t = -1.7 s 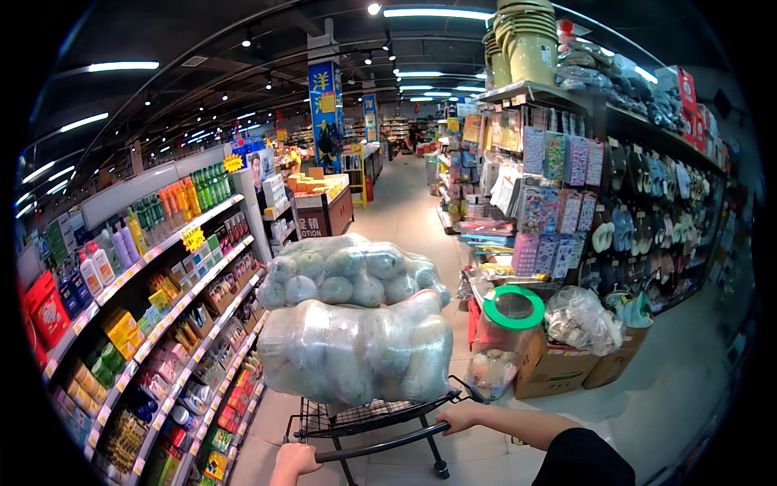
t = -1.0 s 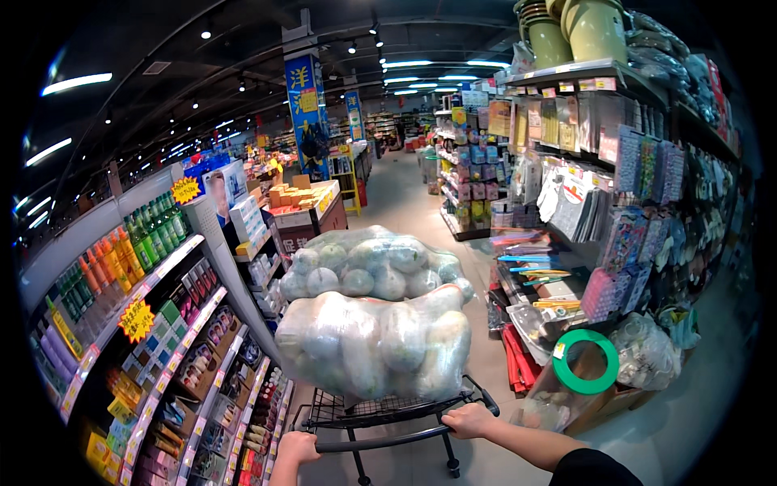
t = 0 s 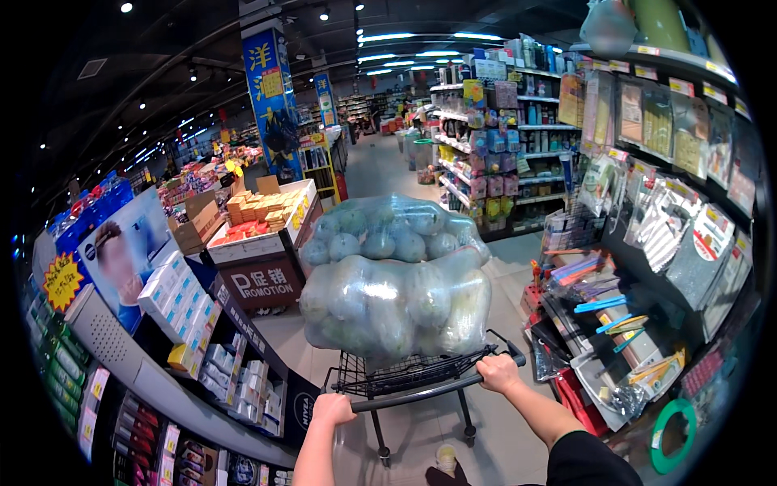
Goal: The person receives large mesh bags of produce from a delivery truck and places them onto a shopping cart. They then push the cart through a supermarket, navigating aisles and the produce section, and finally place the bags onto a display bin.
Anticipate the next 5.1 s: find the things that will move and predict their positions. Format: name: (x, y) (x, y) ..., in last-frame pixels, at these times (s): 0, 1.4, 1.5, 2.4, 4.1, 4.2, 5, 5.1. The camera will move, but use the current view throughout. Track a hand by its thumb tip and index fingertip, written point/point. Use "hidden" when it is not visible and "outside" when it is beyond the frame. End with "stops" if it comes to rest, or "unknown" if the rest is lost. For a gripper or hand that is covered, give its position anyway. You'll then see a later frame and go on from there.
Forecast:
black wire shopping cart: (407, 374) (399, 213) (399, 207) (396, 177) (395, 149) (395, 149) (391, 142) (390, 141)
left hand: (353, 415)/(345, 408) (380, 228)/(374, 230) (382, 222)/(376, 224) (385, 187)/(382, 187) (392, 152)/(390, 152) (392, 151)/(390, 151) (385, 144)/(384, 144) (385, 144)/(384, 144)
right hand: (482, 372)/(485, 372) (442, 214)/(442, 216) (440, 208)/(440, 210) (428, 177)/(427, 178) (417, 148)/(416, 149) (416, 147)/(416, 148) (408, 142)/(407, 143) (407, 142)/(407, 142)

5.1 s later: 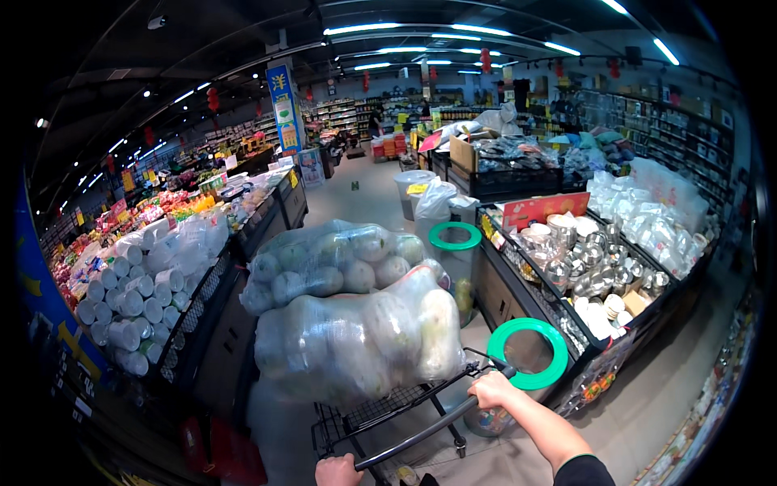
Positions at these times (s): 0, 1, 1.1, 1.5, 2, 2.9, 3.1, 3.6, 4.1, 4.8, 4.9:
black wire shopping cart: (388, 414) (375, 267) (375, 258) (370, 232) (365, 208) (363, 184) (364, 179) (362, 169) (363, 164) (364, 156) (364, 156)
left hand: (359, 469)/(350, 467) (362, 295)/(355, 292) (361, 283)/(354, 280) (358, 250)/(353, 248) (357, 222)/(353, 219) (358, 191)/(354, 196) (359, 186)/(355, 188) (359, 173)/(357, 175) (358, 169)/(355, 172) (359, 161)/(358, 163) (359, 161)/(358, 163)
right hand: (482, 402)/(475, 398) (433, 261)/(428, 264) (428, 254)/(425, 256) (418, 228)/(416, 230) (406, 205)/(404, 208) (392, 180)/(391, 182) (391, 177)/(390, 178) (387, 168)/(386, 169) (383, 163)/(382, 163) (381, 155)/(381, 154) (381, 154)/(381, 153)

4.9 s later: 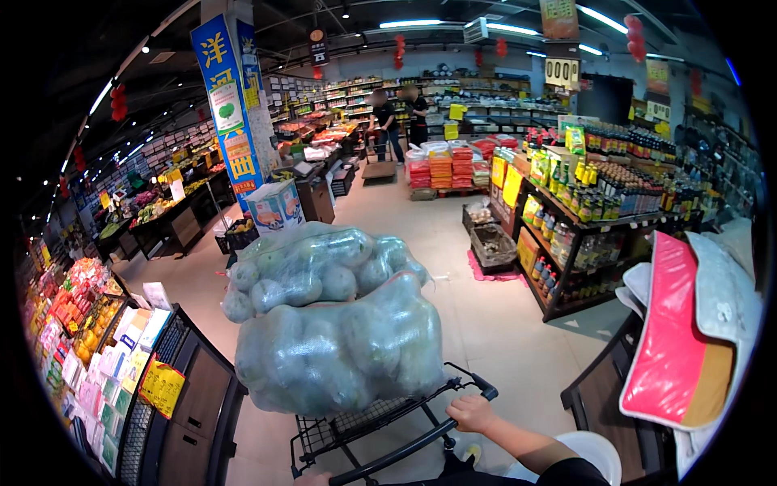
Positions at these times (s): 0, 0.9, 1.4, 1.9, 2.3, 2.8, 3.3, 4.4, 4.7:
black wire shopping cart: (367, 425) (422, 325) (442, 282) (459, 256) (460, 245) (457, 246) (410, 247) (270, 247) (245, 244)
left hand: (339, 485)/(334, 481) (413, 394)/(409, 398) (454, 339)/(451, 345) (487, 291)/(487, 298) (497, 271)/(495, 275) (501, 274)/(499, 273) (449, 269)/(449, 267) (280, 272)/(274, 280) (254, 263)/(250, 267)
right hand: (455, 416)/(457, 414) (474, 297)/(476, 295) (476, 258)/(477, 257) (474, 237)/(474, 235) (475, 227)/(473, 224) (469, 217)/(473, 217) (431, 214)/(435, 214) (288, 229)/(290, 232) (265, 222)/(268, 222)

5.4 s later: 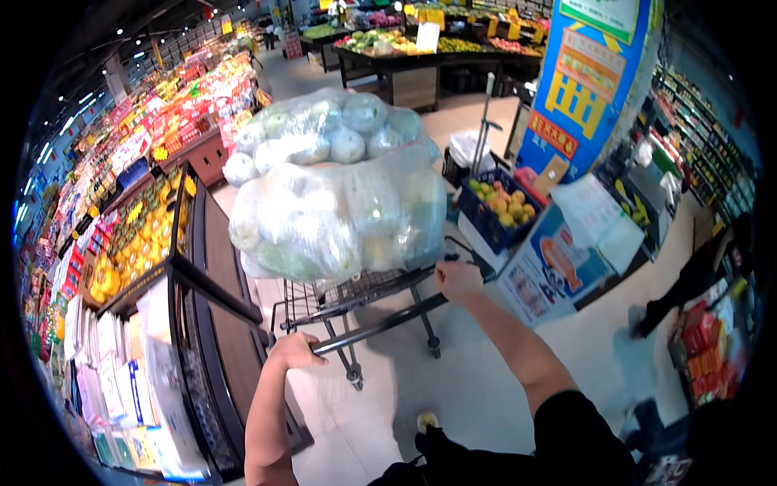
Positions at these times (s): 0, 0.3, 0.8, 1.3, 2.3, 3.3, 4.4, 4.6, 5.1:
black wire shopping cart: (358, 292) (343, 222) (330, 158) (330, 117) (324, 80) (317, 62) (291, 59) (289, 60) (284, 59)
left hand: (325, 365)/(317, 350) (310, 279)/(306, 269) (314, 190)/(312, 188) (312, 136)/(312, 135) (316, 96)/(314, 100) (313, 69)/(309, 72) (281, 66)/(281, 67) (280, 64)/(279, 66) (275, 64)/(275, 65)
right hand: (439, 272)/(442, 276) (409, 205)/(412, 209) (387, 144)/(390, 148) (367, 106)/(370, 111) (353, 70)/(355, 71) (339, 56)/(341, 57) (310, 53)/(312, 54) (307, 54)/(310, 55) (299, 56)/(302, 58)

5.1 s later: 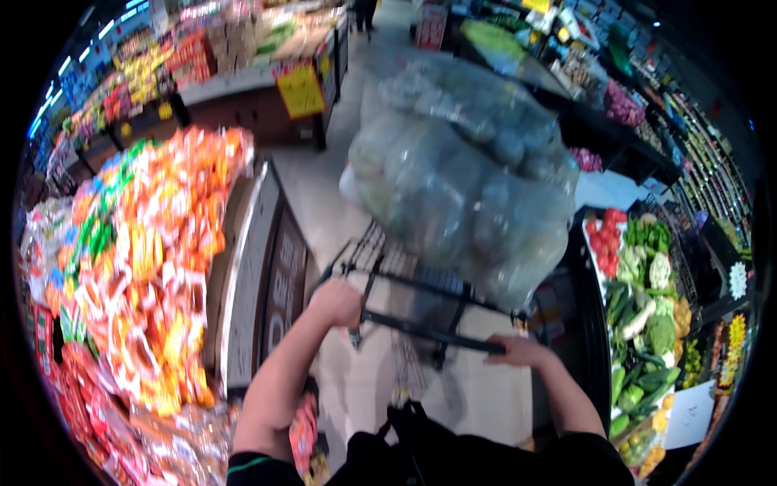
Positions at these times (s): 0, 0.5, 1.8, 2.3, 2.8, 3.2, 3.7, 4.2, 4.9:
black wire shopping cart: (415, 286) (417, 207) (422, 112) (432, 105) (442, 105) (446, 111) (439, 87) (431, 79) (450, 104)
left hand: (355, 318)/(354, 309) (333, 216)/(330, 209) (367, 109)/(368, 111) (381, 101)/(382, 101) (397, 95)/(397, 96) (402, 108)/(402, 110) (405, 79)/(410, 77) (401, 64)/(402, 66) (400, 92)/(405, 90)
right hand: (486, 361)/(489, 346) (437, 282)/(439, 272) (422, 154)/(427, 155) (432, 143)/(438, 144) (444, 144)/(450, 145) (454, 147)/(455, 146) (440, 123)/(443, 124) (415, 111)/(421, 115) (468, 147)/(468, 140)

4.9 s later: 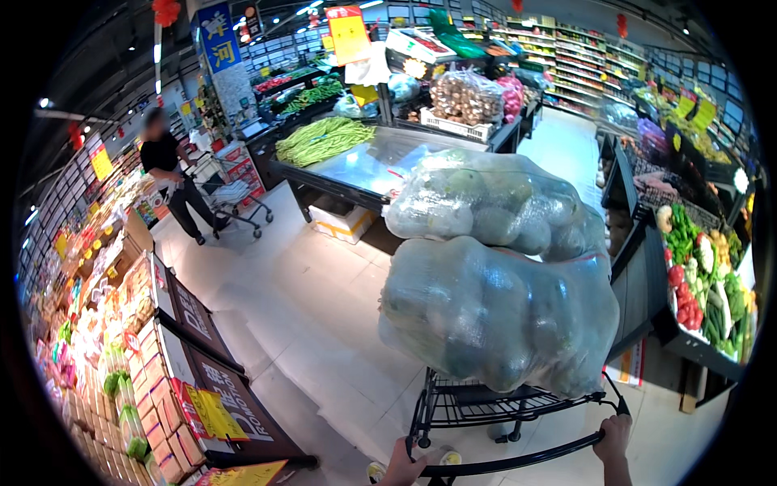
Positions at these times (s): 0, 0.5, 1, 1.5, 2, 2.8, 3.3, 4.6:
black wire shopping cart: (500, 401) (493, 414) (458, 408) (455, 394) (464, 371) (528, 310) (552, 271) (569, 187)
left hand: (422, 456)/(413, 438) (409, 456)/(404, 441) (374, 419)/(376, 408) (374, 388)/(379, 382) (385, 359)/(388, 354) (453, 319)/(454, 313) (485, 281)/(483, 278) (523, 195)/(520, 195)
right hand: (600, 435)/(602, 436) (592, 453)/(592, 455) (515, 478)/(519, 472) (523, 441)/(524, 449) (535, 412)/(536, 419) (593, 326)/(594, 332) (607, 281)/(609, 287) (605, 194)/(606, 199)

